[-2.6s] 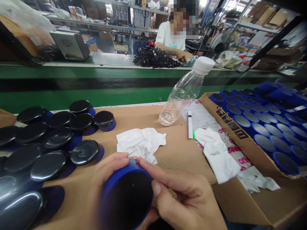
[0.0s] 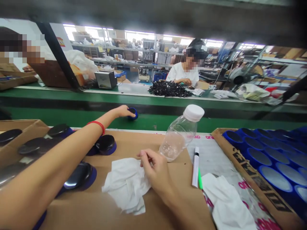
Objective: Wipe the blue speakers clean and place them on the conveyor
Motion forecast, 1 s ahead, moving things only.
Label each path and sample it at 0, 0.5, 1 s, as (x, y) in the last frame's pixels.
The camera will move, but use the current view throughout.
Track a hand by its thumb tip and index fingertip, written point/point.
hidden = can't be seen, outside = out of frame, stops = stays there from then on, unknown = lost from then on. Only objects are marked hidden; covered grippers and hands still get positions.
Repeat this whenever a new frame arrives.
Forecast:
blue speaker with black cap: (106, 144) (109, 144) (125, 177)
left hand: (136, 114)/(131, 112) (110, 153)/(117, 142) (129, 173)/(127, 154)
right hand: (138, 149)/(137, 160) (136, 154)/(132, 159) (127, 174)/(126, 151)

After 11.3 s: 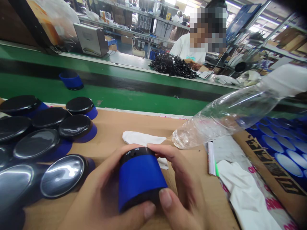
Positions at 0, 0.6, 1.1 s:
left hand: (163, 204)/(151, 154) (138, 182)/(138, 151) (139, 185)/(142, 157)
right hand: (145, 192)/(148, 146) (127, 221)/(147, 150) (128, 218)/(154, 151)

